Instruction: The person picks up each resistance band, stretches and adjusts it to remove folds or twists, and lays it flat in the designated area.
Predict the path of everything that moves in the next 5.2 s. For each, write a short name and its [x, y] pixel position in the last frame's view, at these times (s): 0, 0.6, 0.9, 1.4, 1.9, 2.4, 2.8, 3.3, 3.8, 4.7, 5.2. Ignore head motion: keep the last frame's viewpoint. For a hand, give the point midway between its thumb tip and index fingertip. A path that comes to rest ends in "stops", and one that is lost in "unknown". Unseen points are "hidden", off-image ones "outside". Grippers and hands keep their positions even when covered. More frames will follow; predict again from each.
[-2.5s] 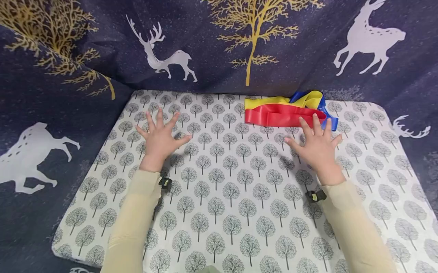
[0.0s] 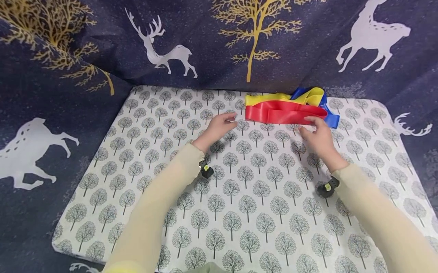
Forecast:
red resistance band: [285, 113] [285, 113] [287, 113] [289, 113] [290, 113] [291, 114] [290, 115] [284, 123] [275, 134] [253, 142] [249, 142]
left hand: [236, 118] [250, 116] [255, 115] [262, 112] [267, 115] [269, 114] [267, 115] [264, 120] [249, 129] [222, 141] [210, 143]
right hand: [303, 122] [318, 115] [323, 114] [323, 112] [322, 112] [319, 116] [318, 118] [308, 128] [297, 137] [285, 127] [289, 129]

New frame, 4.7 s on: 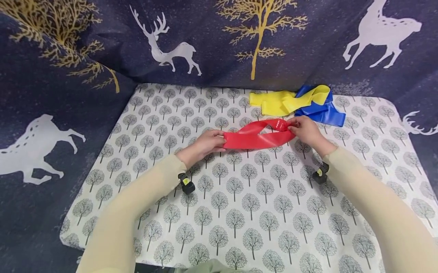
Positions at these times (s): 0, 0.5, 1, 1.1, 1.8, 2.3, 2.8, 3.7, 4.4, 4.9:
red resistance band: [257, 140] [253, 140] [248, 140] [247, 141] [242, 150] [239, 156] [237, 167] [237, 180] stops
left hand: [226, 139] [214, 140] [204, 141] [203, 141] [195, 144] [190, 149] [187, 162] [188, 175] stops
right hand: [289, 125] [293, 127] [293, 133] [292, 135] [288, 151] [286, 162] [287, 171] [287, 185] stops

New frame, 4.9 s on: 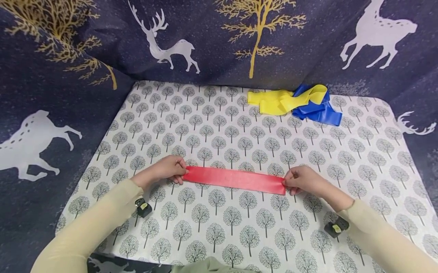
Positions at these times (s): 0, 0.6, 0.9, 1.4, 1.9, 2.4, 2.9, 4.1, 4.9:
left hand: [186, 173] [186, 174] [185, 171] [186, 162] [194, 152] [207, 142] [220, 135] [258, 115] [276, 110]
right hand: [283, 186] [282, 186] [283, 186] [287, 176] [290, 162] [292, 147] [294, 135] [293, 115] [292, 110]

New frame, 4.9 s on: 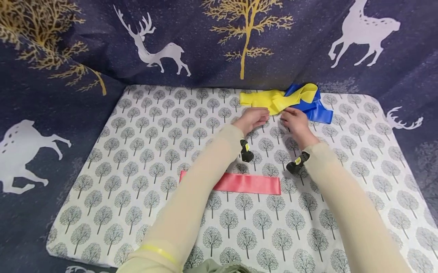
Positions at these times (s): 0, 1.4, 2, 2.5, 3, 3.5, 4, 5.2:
yellow resistance band: [285, 101] [286, 100] [279, 105] [263, 107] [258, 107] [259, 107] [258, 111] [241, 129]
left hand: [268, 110] [267, 103] [256, 109] [238, 107] [228, 107] [223, 108] [216, 105] [193, 125]
right hand: [284, 110] [314, 95] [302, 93] [292, 103] [291, 102] [296, 100] [299, 105] [287, 131]

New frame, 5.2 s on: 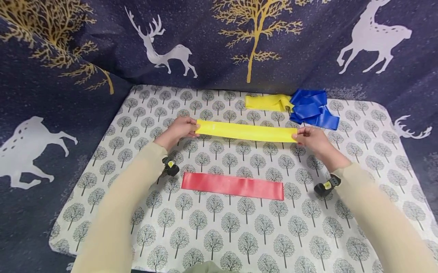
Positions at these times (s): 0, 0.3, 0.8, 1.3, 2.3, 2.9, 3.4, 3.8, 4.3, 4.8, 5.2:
yellow resistance band: [246, 133] [242, 139] [237, 146] [235, 152] [235, 166] [235, 170] stops
left hand: [198, 127] [192, 133] [186, 140] [183, 147] [183, 161] [183, 165] [185, 165] [187, 166] [187, 166] [187, 163] [188, 151]
right hand: [292, 136] [290, 143] [288, 151] [287, 159] [288, 172] [287, 176] [285, 176] [282, 176] [282, 177] [282, 175] [285, 163]

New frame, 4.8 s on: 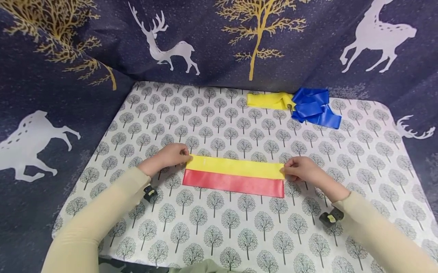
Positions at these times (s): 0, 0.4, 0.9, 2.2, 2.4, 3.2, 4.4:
left hand: [188, 159] [189, 148] [196, 138] [227, 110] [234, 108] [247, 100] [252, 102]
right hand: [283, 173] [286, 161] [288, 151] [295, 121] [298, 117] [295, 107] [287, 102]

